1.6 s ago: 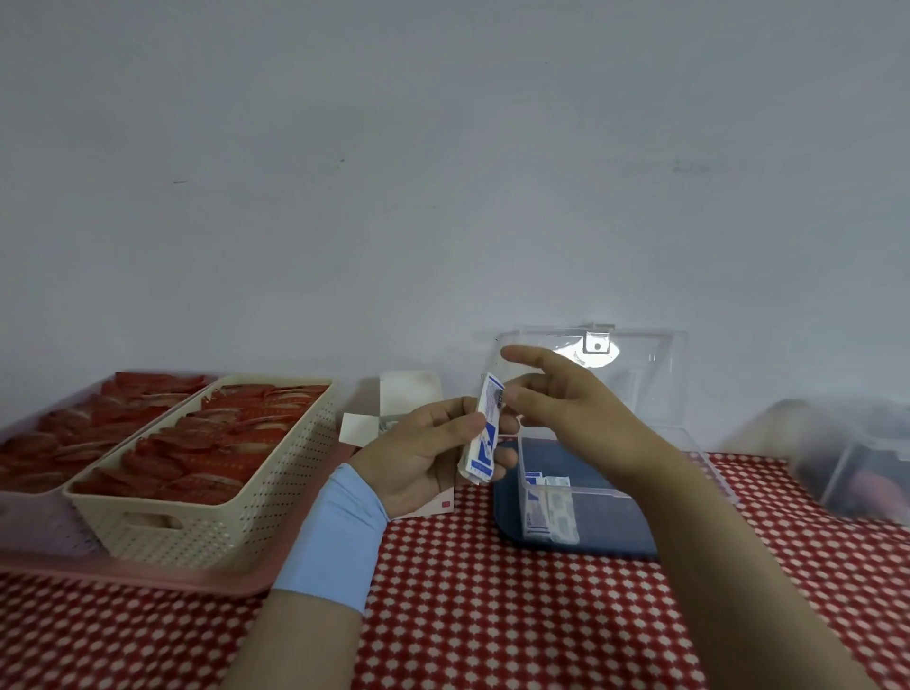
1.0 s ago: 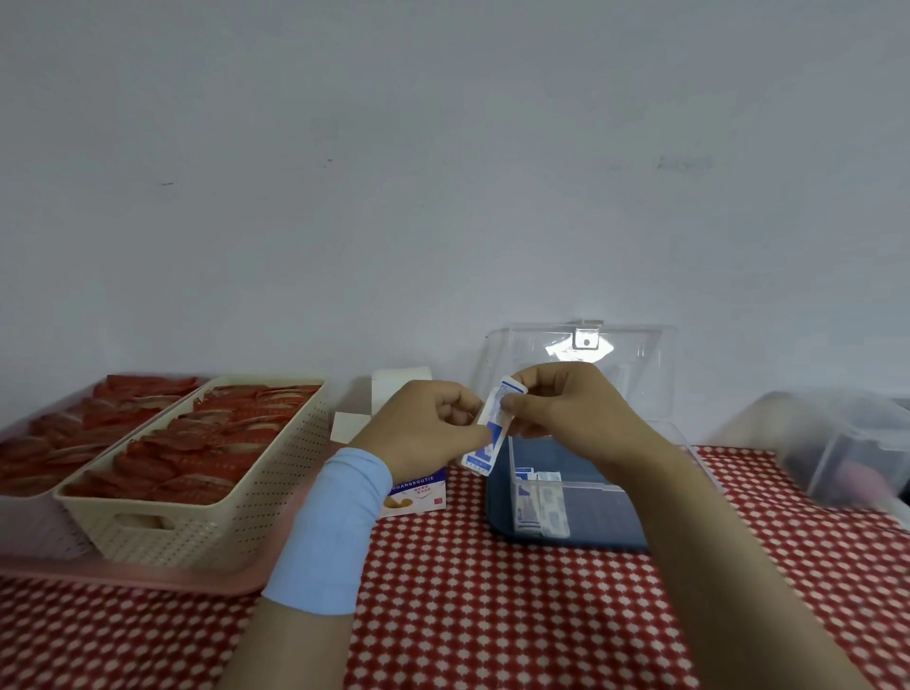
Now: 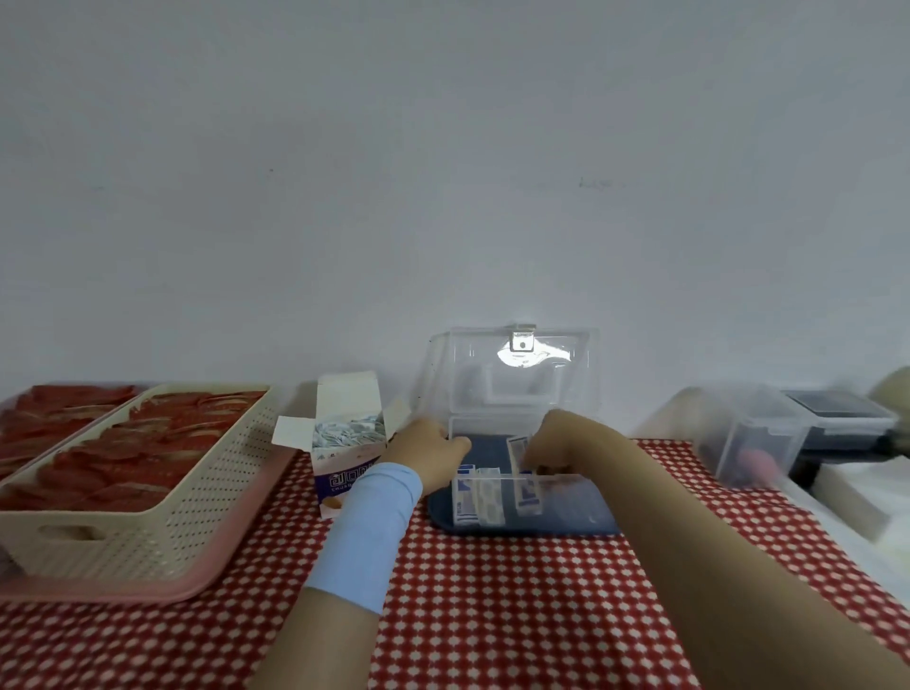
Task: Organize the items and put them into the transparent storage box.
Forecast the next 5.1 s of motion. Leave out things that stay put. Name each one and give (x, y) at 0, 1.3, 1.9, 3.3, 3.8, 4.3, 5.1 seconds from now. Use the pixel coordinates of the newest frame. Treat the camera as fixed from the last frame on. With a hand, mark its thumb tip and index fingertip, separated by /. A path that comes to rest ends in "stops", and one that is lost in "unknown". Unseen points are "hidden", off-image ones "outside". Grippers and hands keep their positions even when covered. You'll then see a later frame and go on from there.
stack of blue-and-white bandages: (525, 477) (515, 503) stops
stack of white wrapped bandages: hidden hidden hidden (371, 419) (352, 400) (381, 420) (387, 404)
left hand: (462, 441)/(448, 456) (446, 428)/(445, 449) (326, 428)/(333, 413) (352, 412)/(359, 414) (338, 367)/(356, 377) (383, 385)/(410, 393) (391, 374)/(420, 388)
right hand: (525, 467)/(537, 465) (536, 443)/(539, 461) (353, 422)/(349, 420) (379, 394)/(365, 393) (376, 365)/(361, 359) (391, 383)/(393, 350) (365, 466)/(397, 424)

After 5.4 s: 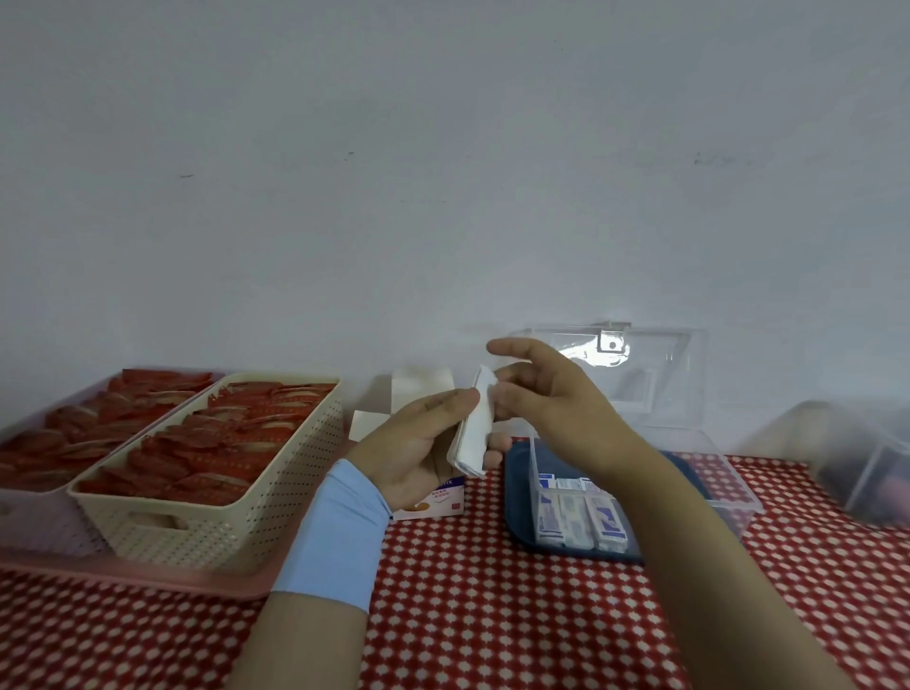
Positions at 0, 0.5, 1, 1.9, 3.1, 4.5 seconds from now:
stack of white wrapped bandages: (473, 423) (493, 426) (485, 407) (518, 429) (658, 496) (640, 519)
left hand: (478, 389)/(504, 394) (487, 420)/(513, 422) (486, 387)/(507, 394) (515, 409)/(533, 416) (628, 491)/(600, 494) (426, 385)/(447, 385)
right hand: (498, 390)/(486, 358) (507, 400)/(492, 391) (466, 464)/(494, 410) (524, 404)/(517, 402) (640, 479)/(651, 478) (510, 380)/(498, 380)

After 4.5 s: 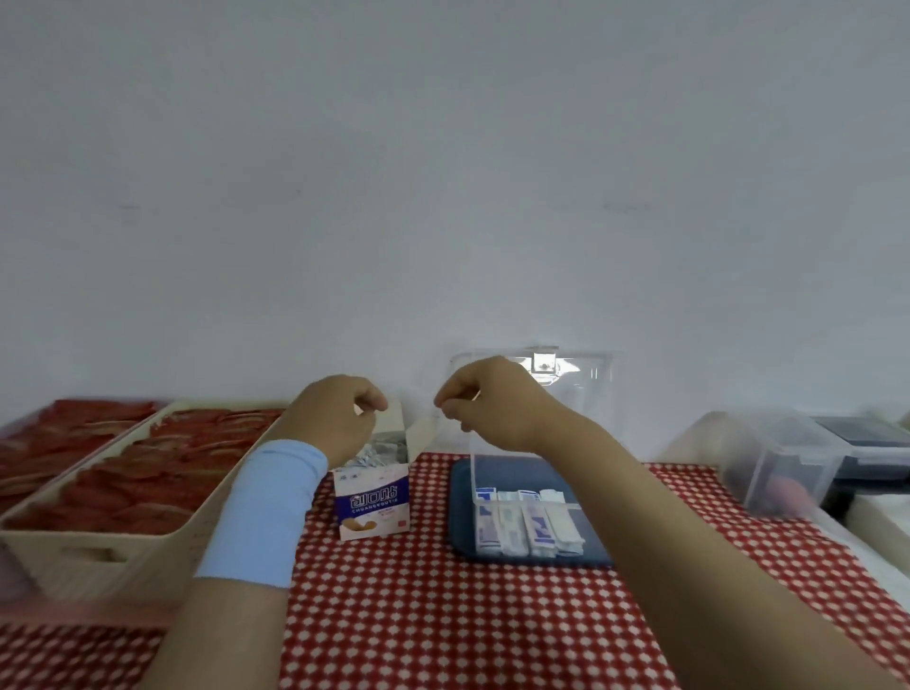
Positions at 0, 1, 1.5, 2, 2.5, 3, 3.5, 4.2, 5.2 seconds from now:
stack of white and pale blue bandages: hidden (383, 438) (377, 409) (359, 426) (352, 417) (358, 429) (365, 441) (358, 435) (323, 414)
left hand: (371, 408)/(391, 407) (371, 434)/(370, 417) (374, 406)/(365, 386) (361, 411)/(385, 417) (359, 394)/(380, 405) (362, 407)/(388, 413) (368, 420)/(396, 422) (360, 413)/(389, 409) (332, 407)/(330, 413)
right hand: (448, 401)/(437, 402) (385, 406)/(382, 408) (392, 391)/(384, 388) (372, 398)/(371, 385) (331, 471)/(360, 431) (371, 391)/(360, 385) (388, 399)/(370, 404) (385, 381)/(370, 386) (371, 432)/(378, 435)

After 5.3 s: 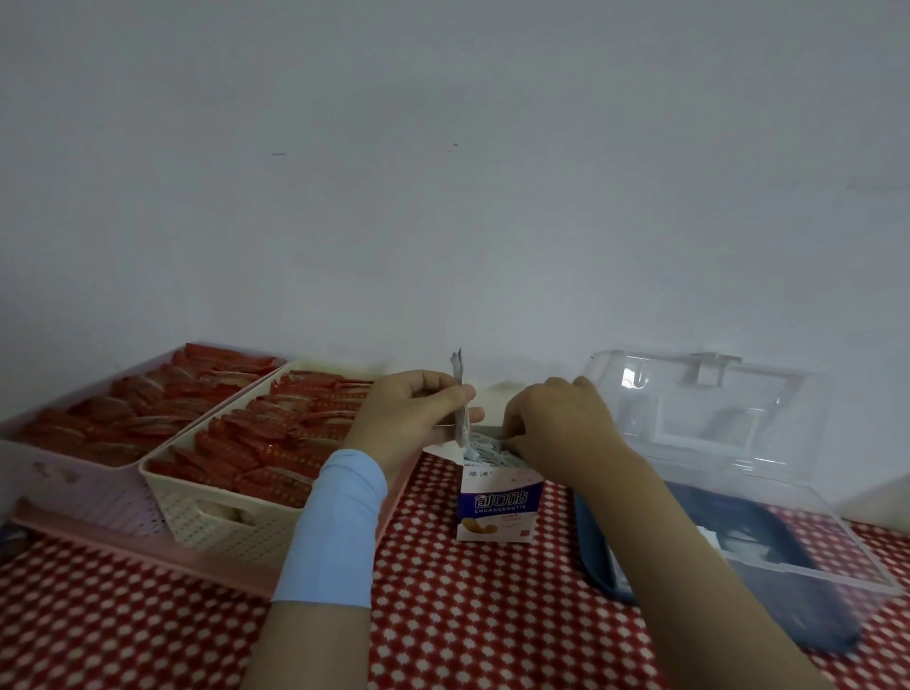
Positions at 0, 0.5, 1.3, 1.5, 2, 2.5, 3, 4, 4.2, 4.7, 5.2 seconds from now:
stack of white and pale blue bandages: (461, 400) (471, 398) (460, 367) (520, 387) (616, 455) (727, 478) (860, 517) (820, 491) (789, 519) (760, 582) (755, 588)
left hand: (471, 394)/(467, 399) (483, 394)/(477, 399) (468, 365)/(466, 368) (516, 391)/(530, 399) (604, 428)/(633, 431) (690, 434)/(720, 440) (850, 482)/(861, 472) (799, 491)/(803, 478) (765, 503)/(762, 501) (759, 608)/(731, 599) (752, 612)/(720, 596)
right hand: (500, 425)/(504, 428) (506, 428)/(506, 430) (586, 351)/(565, 347) (563, 372)/(545, 376) (623, 404)/(602, 384) (711, 599)/(749, 506) (878, 436)/(811, 381) (827, 481)/(808, 465) (798, 505)/(791, 505) (753, 537)/(751, 521) (759, 535)/(752, 514)

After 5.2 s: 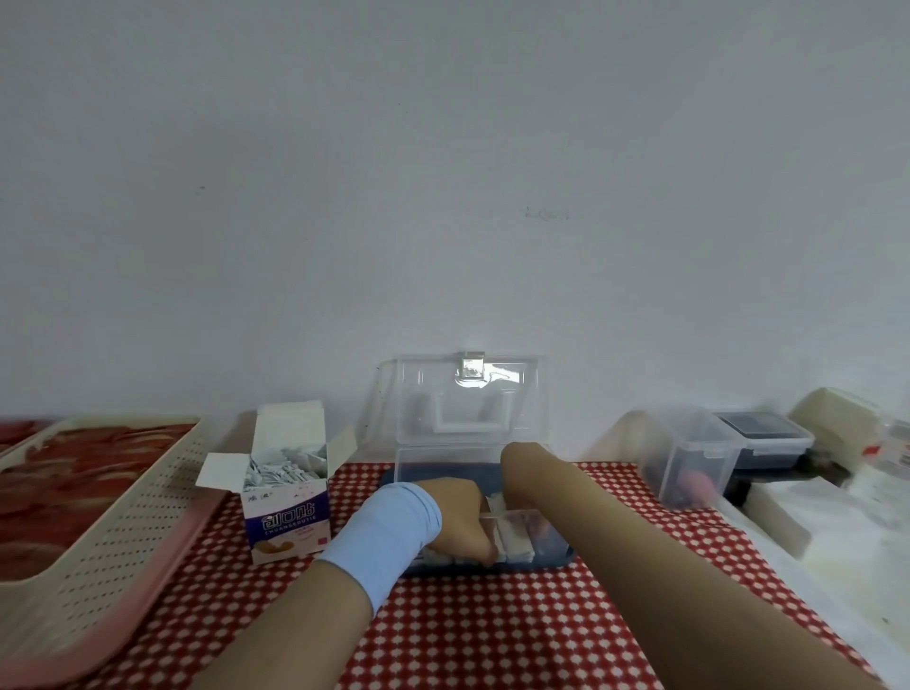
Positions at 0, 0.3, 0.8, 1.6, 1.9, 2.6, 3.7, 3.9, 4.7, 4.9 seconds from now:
bunch of white wrapped bandages: hidden hidden hidden (298, 445) (292, 458) (302, 440) (294, 424) (300, 406) (279, 418) (270, 413)
left hand: (494, 553)/(480, 548) (495, 554)/(491, 541) (306, 409)/(324, 409) (273, 447)/(275, 447) (263, 442)/(278, 432) (274, 427)/(265, 407) (293, 431)/(278, 420) (281, 419)/(277, 441) (267, 405)/(304, 407) (264, 401)/(295, 405)
right hand: (512, 490)/(514, 474) (509, 477)/(508, 462) (379, 401)/(365, 403) (299, 428)/(296, 428) (300, 445)/(290, 437) (305, 428)/(292, 427) (302, 423)/(306, 432) (305, 396)/(306, 398) (281, 400)/(286, 356) (265, 394)/(305, 357)

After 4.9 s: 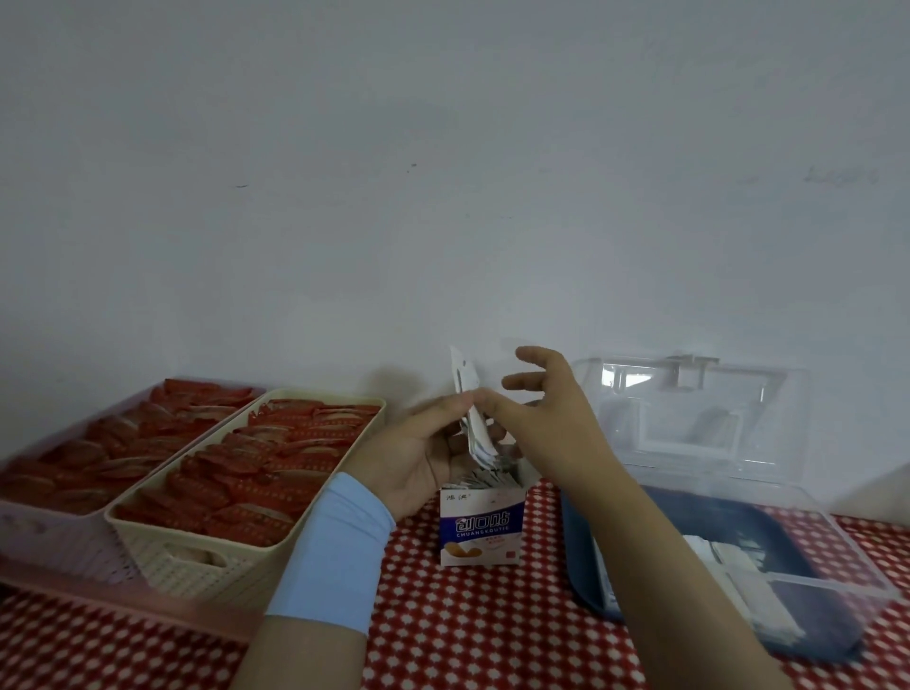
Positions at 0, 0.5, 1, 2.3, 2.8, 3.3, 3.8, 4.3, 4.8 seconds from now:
bunch of white wrapped bandages: (473, 408) (474, 393) (467, 398) (559, 451) (749, 461) (809, 507) (798, 595) stops
left hand: (473, 395)/(494, 402) (469, 389)/(499, 388) (465, 371)/(496, 381) (566, 437)/(585, 436) (739, 471)/(738, 463) (820, 527)/(767, 506) (804, 616)/(761, 607) (790, 625)/(753, 615) (796, 638)/(752, 620)
right hand: (474, 387)/(508, 350) (448, 440)/(474, 401) (444, 458)/(472, 410) (584, 416)/(572, 418) (772, 430)/(768, 439) (817, 479)/(812, 482) (782, 555)/(775, 520) (768, 533)/(766, 522) (783, 535)/(775, 520)

